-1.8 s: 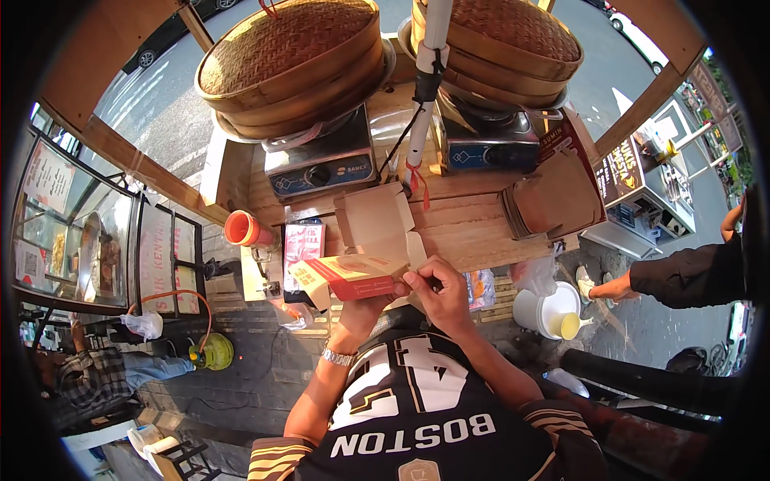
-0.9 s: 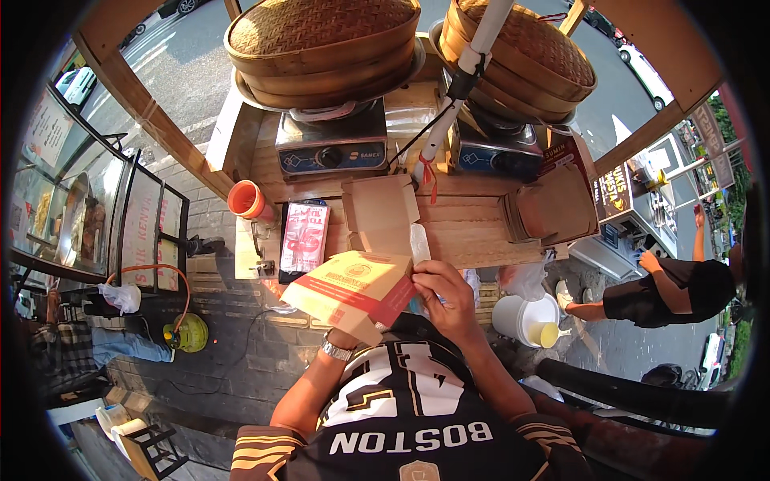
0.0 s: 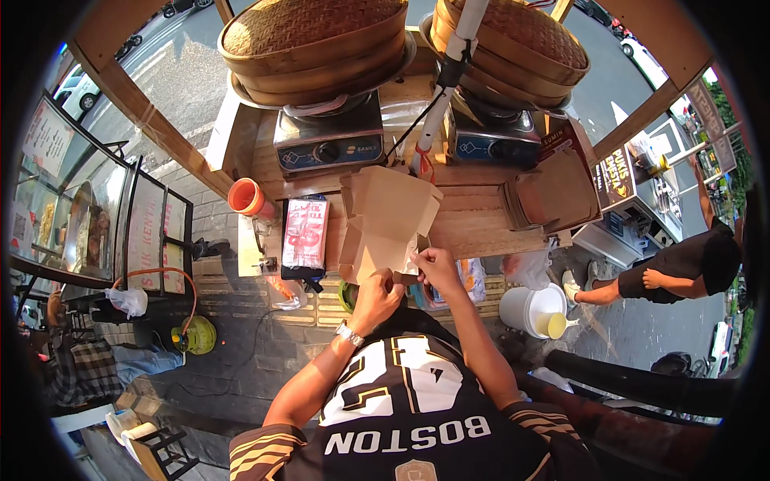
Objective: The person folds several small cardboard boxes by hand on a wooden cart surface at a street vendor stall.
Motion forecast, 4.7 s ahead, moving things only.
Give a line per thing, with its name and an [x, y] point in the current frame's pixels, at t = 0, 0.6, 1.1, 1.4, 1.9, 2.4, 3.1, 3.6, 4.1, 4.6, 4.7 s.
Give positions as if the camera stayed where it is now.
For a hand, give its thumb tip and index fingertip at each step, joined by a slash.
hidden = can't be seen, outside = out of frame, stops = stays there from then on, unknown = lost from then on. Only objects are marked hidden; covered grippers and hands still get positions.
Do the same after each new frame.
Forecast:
brown cardboard food box with red print: [387, 228] [379, 222] [373, 226] [372, 231] [389, 250] [424, 241] [424, 225] [455, 249] [460, 256] [468, 267] [462, 259]
left hand: [397, 283]/[391, 285] [397, 267]/[395, 271] [398, 264]/[400, 265] [404, 264]/[406, 263] [408, 265]/[408, 260] [395, 261]/[388, 257] [391, 269]/[388, 261] [406, 285]/[401, 279] stops
right hand: [410, 255]/[414, 265] [408, 260]/[412, 266] [406, 261]/[413, 266] [408, 268]/[418, 275] [434, 260]/[440, 256] [448, 261]/[454, 256] [423, 258]/[423, 256] [421, 269]/[424, 263] [419, 279]/[422, 270] [451, 276]/[441, 260] [443, 279]/[435, 258]

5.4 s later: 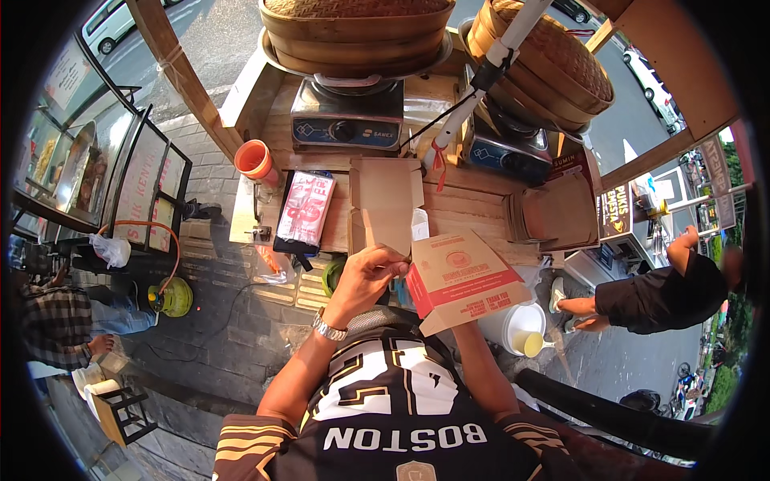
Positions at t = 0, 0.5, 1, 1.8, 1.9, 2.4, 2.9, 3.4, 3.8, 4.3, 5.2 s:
brown cardboard food box with red print: [458, 278] [455, 276] [397, 228] [399, 222] [401, 221] [407, 228] [413, 247] [435, 262] [448, 257] [455, 268] [466, 264]
left hand: [405, 266]/[403, 263] [404, 275]/[401, 265] [365, 243]/[361, 247] [375, 251]/[365, 242] [375, 252]/[366, 240] [380, 253]/[369, 240] [394, 270]/[386, 251] [390, 270]/[389, 259] [394, 273]/[393, 261] [400, 275]/[402, 263] [399, 267]/[398, 263]
right hand: [429, 276]/[427, 262] [419, 276]/[421, 265] [388, 289]/[394, 281] [391, 261]/[391, 259] [391, 260]/[391, 257] [387, 267]/[386, 263] [395, 267]/[393, 269] [398, 265]/[393, 265] [401, 264]/[396, 263] [406, 268]/[402, 268] [406, 261]/[413, 263]

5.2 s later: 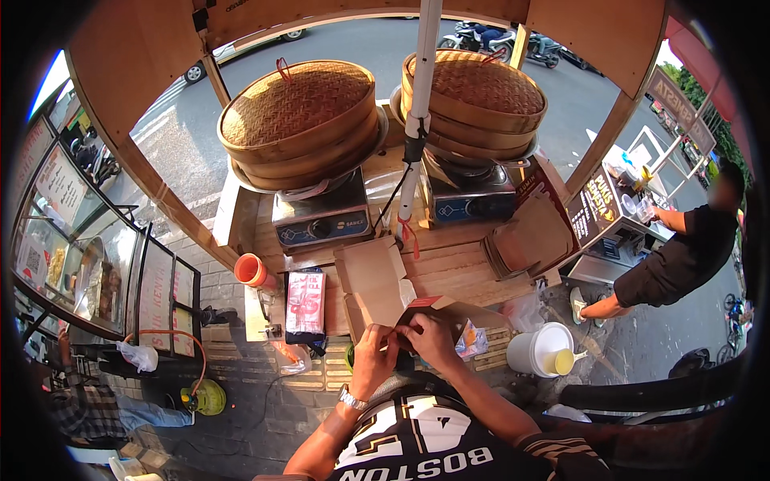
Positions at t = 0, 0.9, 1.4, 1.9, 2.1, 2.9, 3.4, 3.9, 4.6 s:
brown cardboard food box with red print: [443, 317] [545, 225] hidden hidden hidden [530, 236] stops
flat unfolded cardboard box blanks: [375, 286] [375, 286] [375, 286] [375, 286] [375, 286] [394, 328] [380, 304] [368, 292] [374, 299]
left hand: [394, 335]/[392, 331] [383, 327]/[381, 327] [373, 320]/[372, 322] [360, 326]/[359, 327] [360, 332]/[351, 329] [381, 356]/[381, 355] [362, 316]/[355, 306] [347, 300]/[332, 285] [346, 305]/[338, 292]
right hand: [400, 327]/[408, 327] [519, 253]/[519, 245] [508, 245]/[512, 236] [495, 251]/[497, 237] [463, 279]/[468, 266] [430, 319]/[425, 311] [414, 302]/[422, 271] [398, 290]/[410, 265] [404, 295]/[413, 277]

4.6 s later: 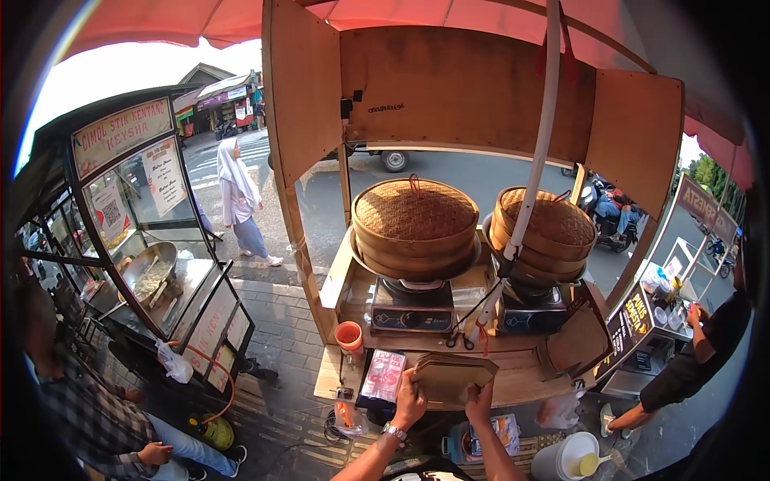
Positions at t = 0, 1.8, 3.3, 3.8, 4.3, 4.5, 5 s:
flat unfolded cardboard box blanks: [454, 379] [496, 417] [513, 475] [530, 438] [486, 380] [488, 379] [496, 472]
left hand: [423, 383]/[419, 371] [416, 436]/[414, 434] [432, 406]/[457, 381] [435, 401]/[454, 379] [433, 405]/[449, 382] [436, 405]/[451, 383] [442, 410]/[459, 380]
right hand: [472, 383]/[482, 370] [498, 434]/[502, 416] outside/[511, 477] [524, 452]/[524, 436] [480, 385]/[485, 381] [480, 385]/[486, 380] outside/[496, 478]

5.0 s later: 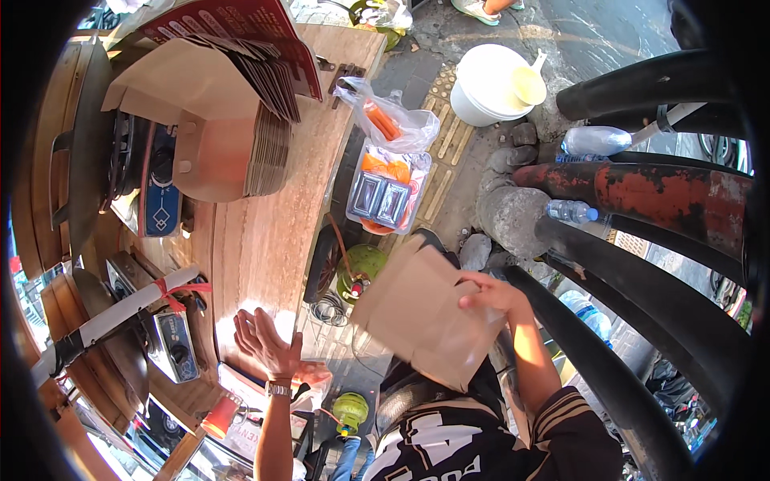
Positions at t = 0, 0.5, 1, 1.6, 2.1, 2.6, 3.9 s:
flat unfolded cardboard box blanks: [427, 313] [387, 192] [389, 189] [387, 185] [387, 197] [383, 211] [389, 204]
right hand: [458, 302]/[444, 278] [404, 197]/[414, 185] [399, 200]/[417, 194] [397, 204]/[407, 198] [417, 208]/[411, 194] [412, 197]/[404, 181] [423, 327]/[438, 309]

